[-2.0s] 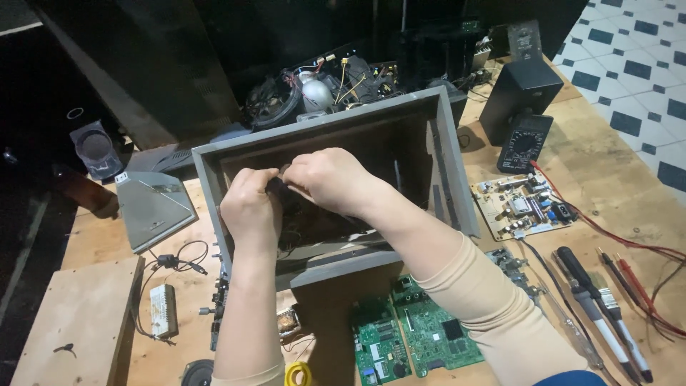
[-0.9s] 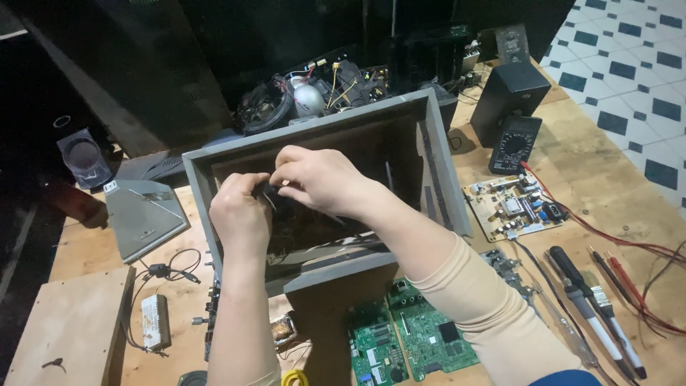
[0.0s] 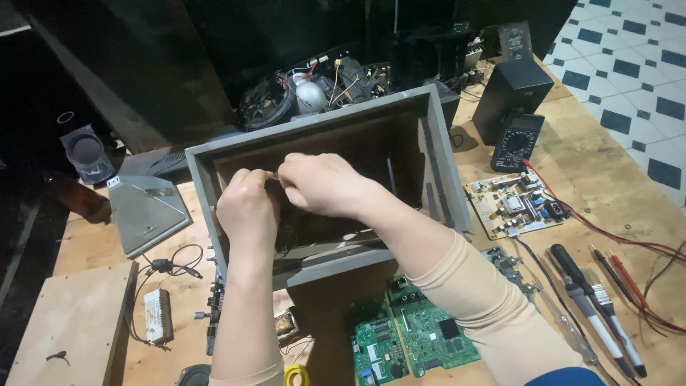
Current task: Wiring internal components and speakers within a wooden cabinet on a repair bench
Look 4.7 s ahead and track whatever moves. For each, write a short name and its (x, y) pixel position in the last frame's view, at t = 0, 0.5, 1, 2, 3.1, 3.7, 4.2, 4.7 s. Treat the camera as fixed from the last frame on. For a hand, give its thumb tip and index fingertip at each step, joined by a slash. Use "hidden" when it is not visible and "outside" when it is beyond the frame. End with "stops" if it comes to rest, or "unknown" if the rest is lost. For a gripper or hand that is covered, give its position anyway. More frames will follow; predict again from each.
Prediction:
black electrical tape roll: (270, 190) (269, 190) (268, 189) (265, 187) (269, 194) (272, 188) (286, 197) (281, 200)
left hand: (261, 183)/(271, 178) (261, 185)/(271, 176) (265, 188)/(272, 178) (272, 181)/(268, 175) (278, 193)/(279, 182) (267, 196)/(279, 181) (277, 204)/(278, 198) (293, 209)/(283, 160)
right hand: (290, 186)/(291, 184) (280, 189)/(277, 186) (276, 189)/(279, 187) (271, 174)/(266, 173) (269, 202)/(278, 197) (270, 189)/(277, 189) (274, 176)/(282, 189) (293, 182)/(283, 187)

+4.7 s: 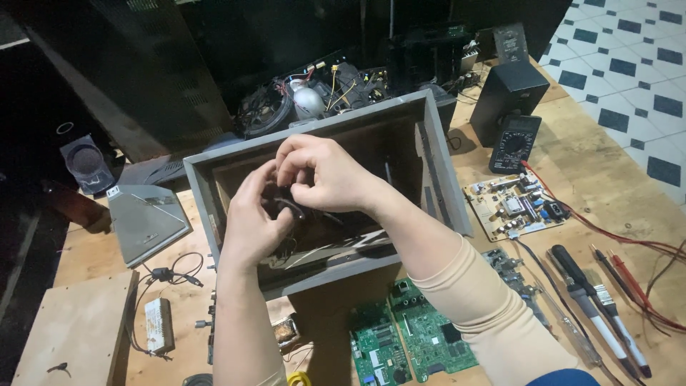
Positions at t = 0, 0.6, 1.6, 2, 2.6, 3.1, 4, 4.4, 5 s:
black electrical tape roll: (279, 203) (298, 189) (300, 195) (302, 192) (309, 206) (312, 204) (317, 208) stops
thin beige speaker wire: (285, 247) (237, 206) (282, 250) (279, 255) (282, 244) (278, 247) (236, 192) (228, 194) (297, 241)
left hand: (290, 212)/(280, 163) (287, 197)/(291, 195) (286, 180)/(287, 171) (285, 181)/(282, 166) (279, 210)/(269, 209) (272, 196)/(274, 188) (252, 227)/(242, 198) (247, 226)/(221, 194) (274, 192)/(284, 160)
right hand: (290, 185)/(280, 189) (307, 172)/(295, 175) (312, 189)/(293, 180) (311, 180)/(291, 189) (309, 169)/(297, 193) (312, 169)/(297, 190) (313, 173)/(299, 190) (313, 182)/(301, 198) (315, 190)/(309, 206)

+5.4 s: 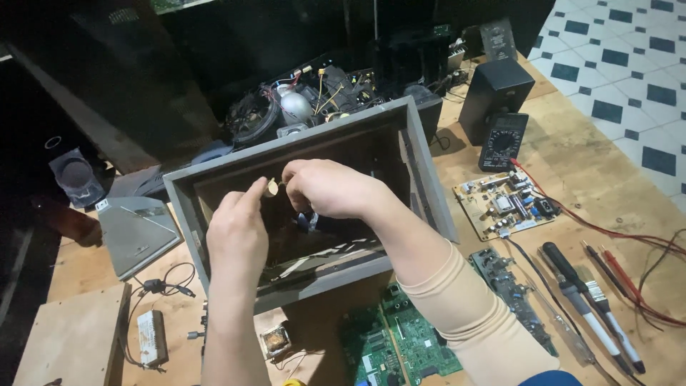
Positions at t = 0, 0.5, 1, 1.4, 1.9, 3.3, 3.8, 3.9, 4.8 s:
black electrical tape roll: (307, 221) (315, 227) (320, 234) (314, 228) (294, 221) (291, 218) (290, 223) stops
thin beige speaker wire: (273, 263) (270, 264) (255, 267) (262, 269) (215, 243) (265, 270) stops
left hand: (254, 201)/(264, 179) (267, 198)/(272, 191) (278, 205)/(281, 197) (278, 205)/(281, 198) (280, 202)/(279, 202) (274, 210)/(280, 204) (275, 210)/(281, 205) (275, 210)/(281, 206) (281, 213)/(282, 211)
right hand: (304, 196)/(299, 214) (302, 200)/(304, 220) (301, 208)/(307, 228) (303, 200)/(307, 220) (297, 201)/(283, 197) (283, 198)/(280, 199) (287, 200)/(283, 201) stops

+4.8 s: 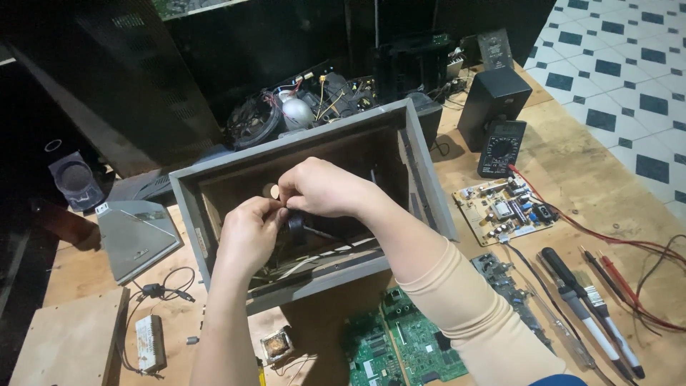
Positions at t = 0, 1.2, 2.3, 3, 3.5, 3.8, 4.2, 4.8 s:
thin beige speaker wire: (266, 274) (219, 248) (271, 274) (270, 275) (268, 275) (275, 275) stops

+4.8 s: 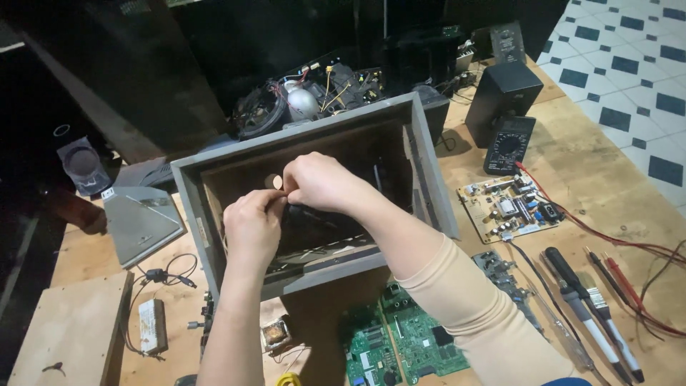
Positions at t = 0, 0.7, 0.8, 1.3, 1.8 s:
right hand: (292, 198)/(288, 192) (303, 199)/(296, 193) (302, 200)/(297, 195) (300, 201)/(300, 201) (299, 197)/(295, 194)

